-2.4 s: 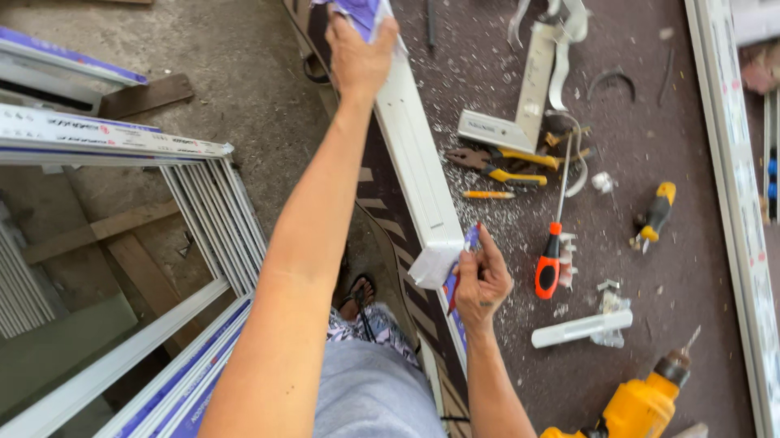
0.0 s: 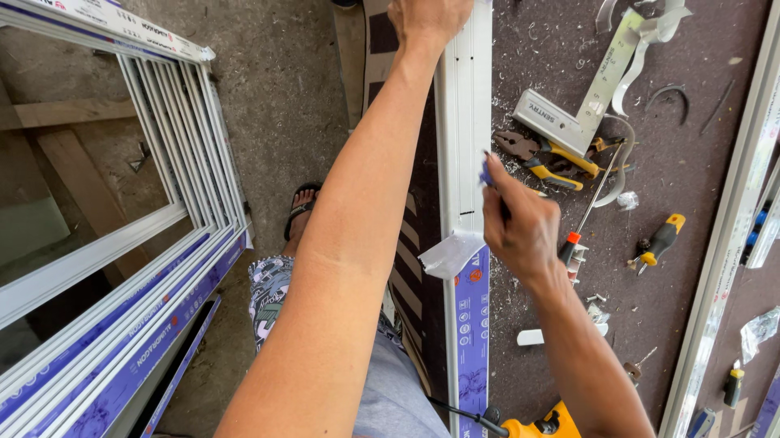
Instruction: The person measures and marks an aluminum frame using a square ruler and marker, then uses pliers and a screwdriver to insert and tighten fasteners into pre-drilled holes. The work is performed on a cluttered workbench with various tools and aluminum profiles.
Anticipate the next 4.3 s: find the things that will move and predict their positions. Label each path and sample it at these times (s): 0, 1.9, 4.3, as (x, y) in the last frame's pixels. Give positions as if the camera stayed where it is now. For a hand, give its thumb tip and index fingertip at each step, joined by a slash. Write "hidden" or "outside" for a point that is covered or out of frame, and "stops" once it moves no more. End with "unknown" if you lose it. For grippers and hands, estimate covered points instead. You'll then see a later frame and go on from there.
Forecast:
red scoring blade with purple-wrapped tip: (490, 185) (486, 132) (464, 107)
right hand: (493, 190)/(496, 158) (486, 141)/(488, 107) (468, 111)/(466, 78)

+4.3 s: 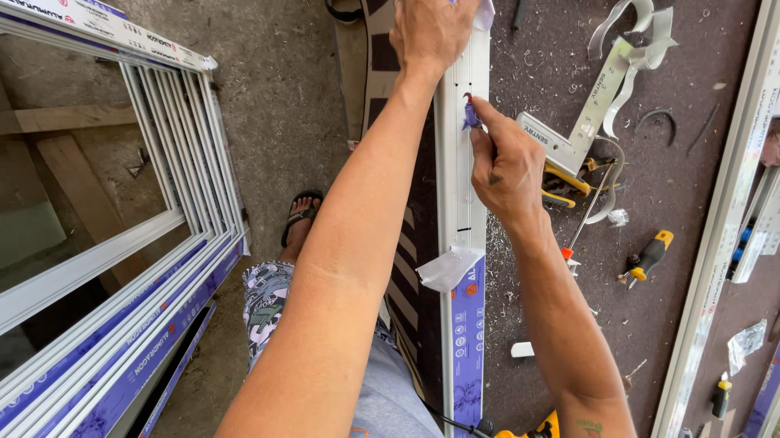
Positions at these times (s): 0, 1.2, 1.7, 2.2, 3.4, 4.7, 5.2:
red scoring blade with purple-wrapped tip: (473, 125) (459, 197) (460, 234) (469, 138) hidden (532, 328) (533, 319)
right hand: (476, 129)/(475, 97) (466, 216)/(464, 179) (474, 259)/(472, 228) (487, 153)/(486, 121) (477, 259)/(478, 220) (605, 392)/(622, 383) (607, 388)/(625, 379)

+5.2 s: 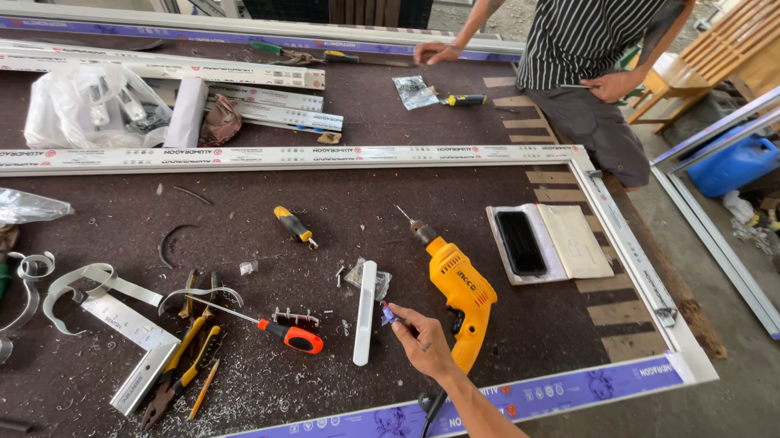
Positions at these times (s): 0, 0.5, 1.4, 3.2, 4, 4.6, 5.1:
red scoring blade with purple-wrapped tip: (395, 320) (386, 317) (293, 322) (312, 318) stops
long screwdriver with orange and black handle: (263, 325) (263, 325) (263, 325) hidden (370, 425) (418, 331) (453, 313)
right hand: (395, 324)/(389, 304) (383, 320)/(377, 302) (290, 333)/(288, 319) unknown

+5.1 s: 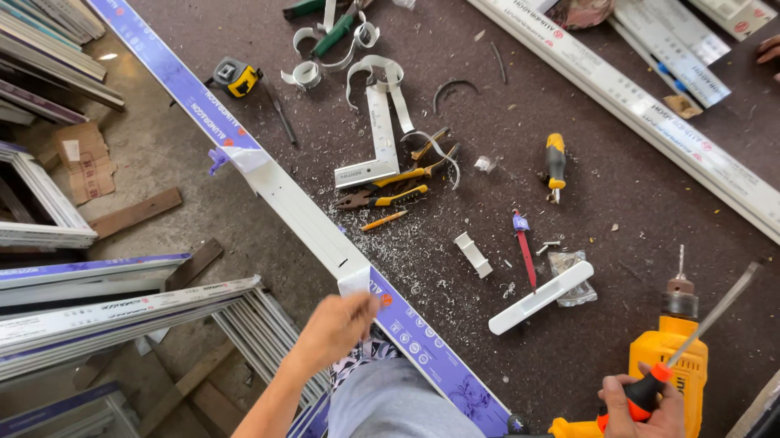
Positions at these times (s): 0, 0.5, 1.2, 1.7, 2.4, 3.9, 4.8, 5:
long screwdriver with orange and black handle: (661, 372) (672, 383) (645, 364) (658, 366) (605, 308) (617, 355) (736, 362) (600, 350)
small pliers with worn black and yellow handles: (431, 151) (431, 151) (482, 134) (485, 193) (543, 309) (519, 303) (510, 297) (517, 302)
wavy curved aluminum strip: (438, 148) (438, 148) (488, 128) (495, 131) stops
left hand: (379, 309)/(374, 315) (434, 173)/(427, 158) (478, 152)/(473, 107) (472, 225)/(479, 182) (502, 323)/(516, 303) (480, 297)/(492, 299) (504, 316)/(498, 301) (508, 321)/(501, 306)
right hand: (610, 378)/(641, 371) (615, 376)/(649, 374) (599, 365)/(627, 358) (599, 345)/(615, 346) (554, 308)/(563, 288) (607, 378)/(621, 331) (669, 374)/(684, 330) (613, 364)/(626, 319)

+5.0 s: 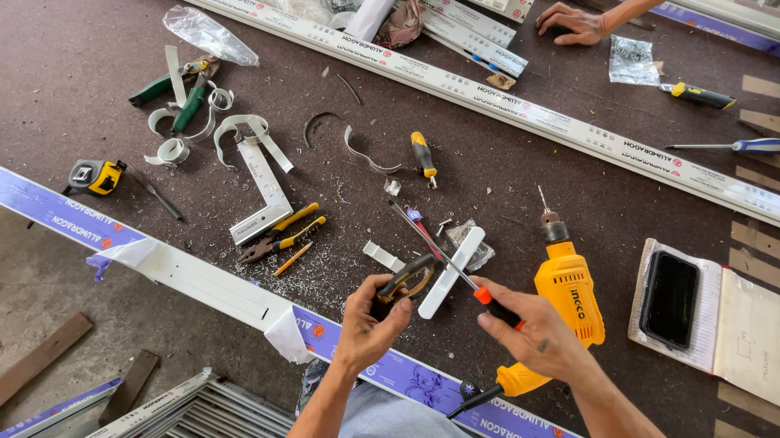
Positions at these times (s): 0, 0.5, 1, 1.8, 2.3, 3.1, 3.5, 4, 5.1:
long screwdriver with orange and black handle: (483, 294) (561, 253) (530, 264) (436, 314) (346, 311) (262, 251) (302, 226) (341, 237) (318, 245)
small pliers with worn black and yellow handles: (407, 281) (406, 279) (399, 284) (247, 331) (235, 316) (202, 340) (231, 326) (258, 307) (248, 302)
left hand: (411, 301)/(404, 292) (409, 303)/(400, 291) (403, 306)/(395, 294) (243, 344)/(258, 339) (213, 323)/(232, 320) (187, 354)/(209, 354) (215, 341)/(234, 340) (243, 318)/(257, 318) (232, 312)/(249, 318)
right hand: (498, 302)/(495, 263) (516, 289)/(516, 250) (508, 290)/(501, 253) (415, 339)/(417, 329) (319, 334)/(326, 321) (242, 273)/(250, 255) (283, 246)/(291, 234) (337, 264)/(346, 244) (385, 140)/(421, 127)

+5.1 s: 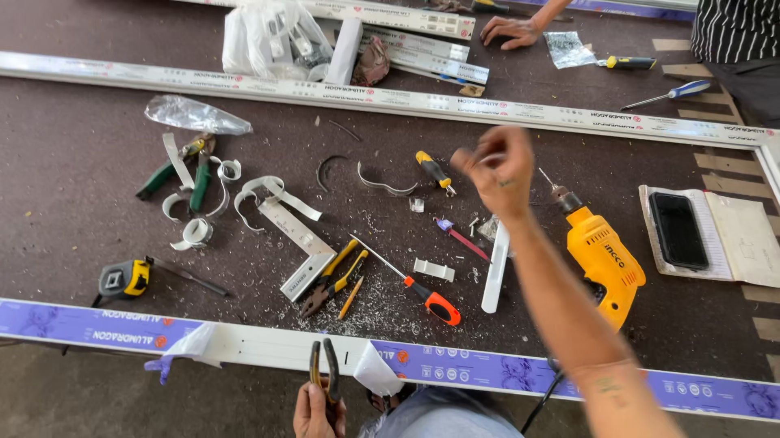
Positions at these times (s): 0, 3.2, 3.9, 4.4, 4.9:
long screwdriver with orange and black handle: (409, 282) (425, 281) (434, 294) (420, 308) (420, 311)
small pliers with worn black and yellow handles: (324, 370) hidden hidden (365, 362) (329, 365)
right hand: (453, 168)/(475, 149) (438, 309)/(433, 280) (438, 310)/(428, 286) (428, 327)/(414, 301) (425, 336)/(412, 305)

